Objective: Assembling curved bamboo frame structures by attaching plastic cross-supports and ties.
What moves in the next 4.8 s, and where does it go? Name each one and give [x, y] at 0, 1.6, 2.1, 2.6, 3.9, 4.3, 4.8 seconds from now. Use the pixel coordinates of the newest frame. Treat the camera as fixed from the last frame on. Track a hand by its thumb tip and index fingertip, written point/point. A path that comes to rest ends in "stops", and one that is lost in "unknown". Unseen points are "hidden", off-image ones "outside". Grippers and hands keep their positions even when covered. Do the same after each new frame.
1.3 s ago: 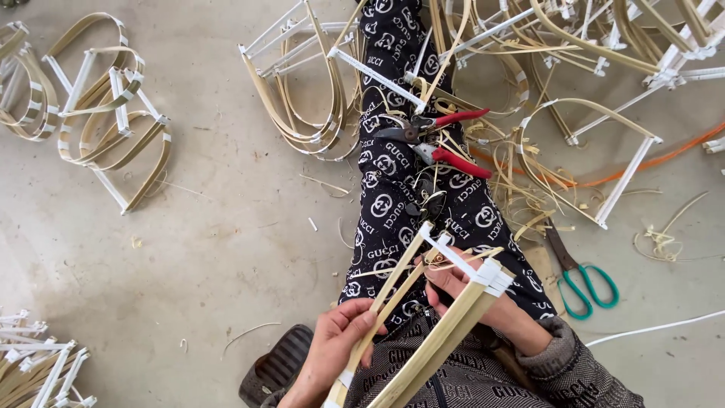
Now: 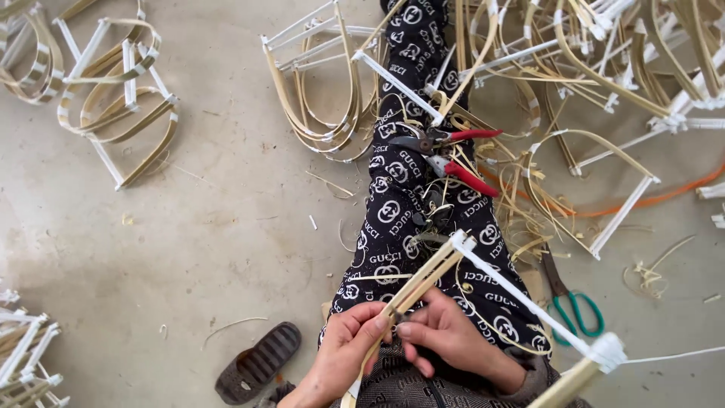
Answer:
curved bamboo frame with white crossbar: [476, 323] [416, 255] [357, 185] [352, 173] [269, 136] [302, 150] [285, 167]
left hand: [383, 316]/[398, 312] [362, 290]/[370, 285] [360, 243]/[364, 235] [291, 206]/[289, 187] [289, 134]/[287, 121] [261, 172]/[250, 159] [299, 159]/[302, 151]
right hand: [401, 330]/[395, 303] [430, 278]/[423, 235] unknown

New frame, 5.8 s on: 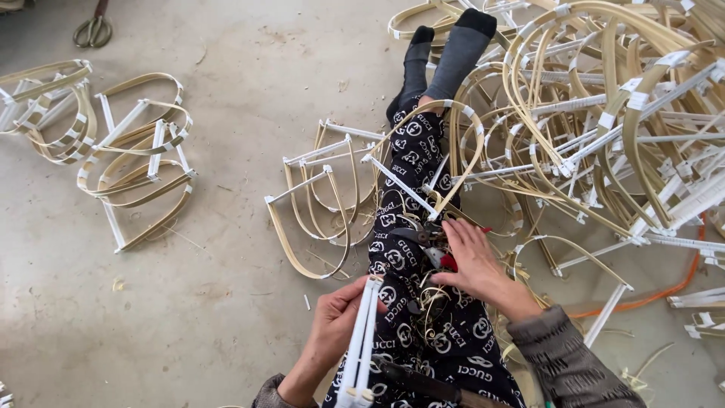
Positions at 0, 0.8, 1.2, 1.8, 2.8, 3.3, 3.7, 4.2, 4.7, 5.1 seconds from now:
curved bamboo frame with white crossbar: [360, 346] [415, 353] [409, 358] [365, 332] [394, 335] [373, 321] [373, 316] [423, 287] [493, 169] [552, 44]
curved bamboo frame with white crossbar: [308, 224] [308, 224] [308, 224] [308, 224] [308, 224] [308, 224] [308, 224] [308, 224] [308, 224] [294, 242]
red-handled pruning shears: [436, 249] [441, 304] [437, 318] [469, 272] [577, 251] [439, 273] [413, 295] stops
left hand: [367, 293]/[380, 278] [399, 309]/[413, 306] [401, 320]/[420, 307] [328, 271]/[335, 246] [403, 291]/[416, 279] [353, 260]/[367, 242] [322, 254]/[328, 230] [398, 334]/[410, 312] [313, 237]/[320, 228] [336, 259]/[331, 249]
right hand: [430, 278]/[440, 228] [460, 322]/[441, 276] [458, 342]/[430, 284] [449, 293]/[448, 286] [526, 260]/[540, 225] [428, 297]/[446, 235] [469, 312]/[434, 290] [453, 273]/[442, 266] [565, 218]/[545, 211] [471, 264]/[457, 247]

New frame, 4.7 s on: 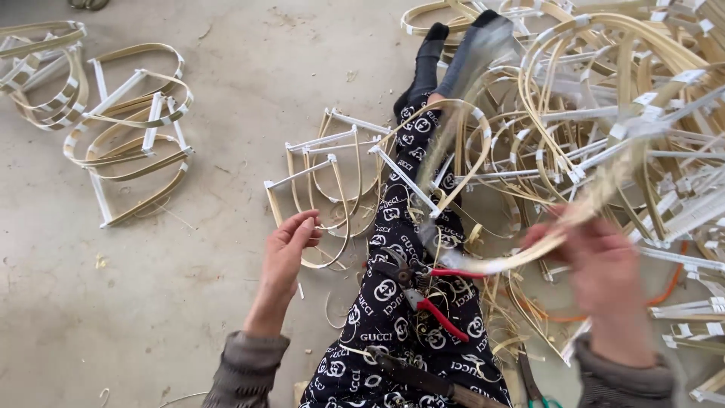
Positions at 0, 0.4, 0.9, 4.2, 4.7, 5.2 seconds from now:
curved bamboo frame with white crossbar: [532, 164] outside stops
curved bamboo frame with white crossbar: [309, 213] [291, 228] [372, 238] hidden hidden hidden
long white plastic tie strip: hidden hidden hidden outside outside [557, 306]
left hand: [313, 224]/[320, 215] [331, 249]/[327, 239] [336, 339]/[347, 327] unknown
right hand: [575, 225]/[554, 217] [473, 264]/[461, 245] [405, 259]/[396, 243] outside outside [579, 331]/[570, 317]

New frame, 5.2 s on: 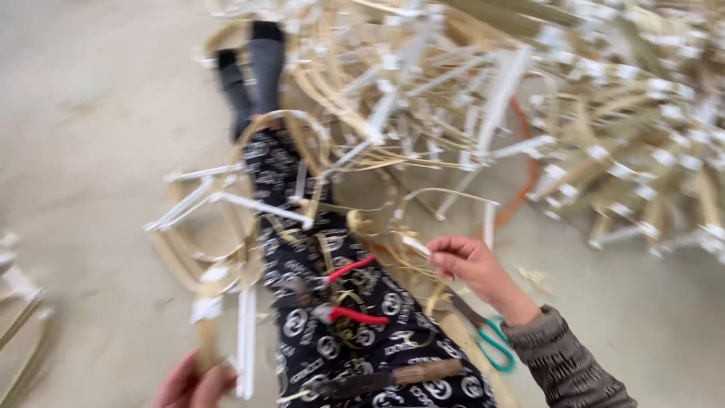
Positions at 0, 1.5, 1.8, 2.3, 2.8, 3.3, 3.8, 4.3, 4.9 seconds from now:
curved bamboo frame with white crossbar: hidden [232, 313] [228, 316] [240, 311] [246, 299] [228, 323] [252, 309] [227, 324] [254, 314]
long white plastic tie strip: [417, 246] [271, 322] [288, 348] [303, 349] [311, 373] [307, 351] [253, 271] [286, 363] [260, 284]
right hand: [439, 257]/[430, 249] [280, 340]/[265, 334] [280, 332]/[262, 322] [298, 327]/[264, 327] [278, 351]/[258, 353] [276, 313]/[280, 310] [268, 257]/[283, 255] [251, 335]/[243, 323] [277, 287]/[301, 281]

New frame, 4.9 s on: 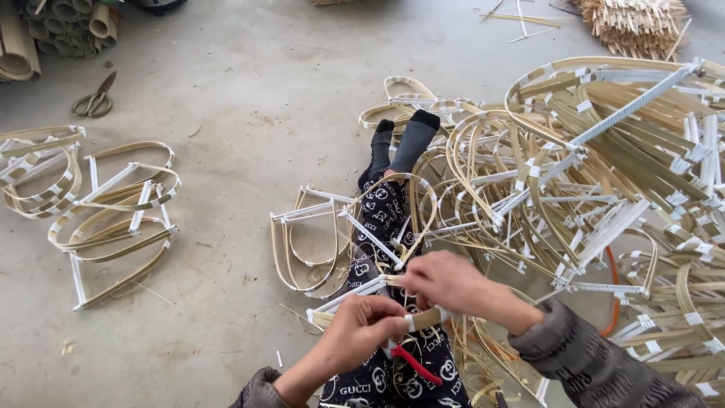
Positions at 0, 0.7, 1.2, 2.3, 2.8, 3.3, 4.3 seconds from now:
curved bamboo frame with white crossbar: [379, 304] [370, 303] [371, 308] [377, 309] [390, 237] [425, 265] [446, 294]
long white plastic tie strip: [391, 283] [386, 345] [395, 261] [401, 256] [416, 277] [410, 276] [411, 302]
left hand: [404, 322]/[408, 321] [399, 326]/[408, 328] [400, 323]/[405, 323] [410, 347]/[419, 325] [399, 344]/[409, 330] [403, 293]/[393, 274] [377, 299]/[384, 286]
right hand: [403, 291]/[419, 296] [396, 304]/[404, 298] [404, 292]/[420, 302] [413, 301]/[428, 307] [439, 301]/[424, 308] [413, 280]/[406, 280] [418, 281]/[411, 270]

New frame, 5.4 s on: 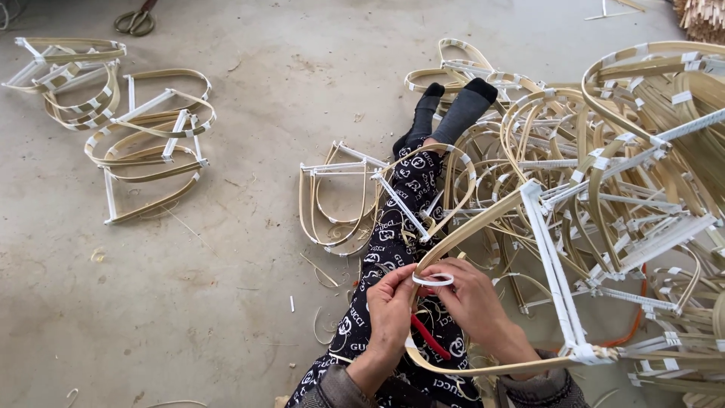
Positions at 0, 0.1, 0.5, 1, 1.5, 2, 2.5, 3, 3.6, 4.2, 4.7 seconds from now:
curved bamboo frame with white crossbar: [498, 289] [499, 291] [503, 295] [500, 296] [464, 267] [434, 245] [480, 245] [350, 231] [340, 273] [258, 253] [305, 224]
long white plastic tie strip: [434, 281] [438, 283] [438, 287] [430, 280] [407, 259] [405, 306] [383, 304] [378, 311] [358, 372] [331, 263] [396, 264]
left hand: [413, 276]/[422, 268] [414, 276]/[422, 267] [415, 277]/[423, 268] [413, 279]/[424, 270] [407, 274]/[416, 264] [398, 259]/[404, 245] [372, 234]/[378, 220] [374, 283]/[358, 241] [350, 325]/[352, 328] [257, 267]/[251, 252] [328, 279]/[327, 272]
right hand: [431, 283]/[427, 273] [432, 282]/[428, 272] [434, 283]/[429, 272] [431, 286]/[428, 274] [417, 301]/[420, 284] [425, 364]/[419, 371] [404, 364]/[398, 367] [386, 307]/[393, 308] [360, 390]/outside [529, 391]/[532, 401] [520, 391]/[523, 387]

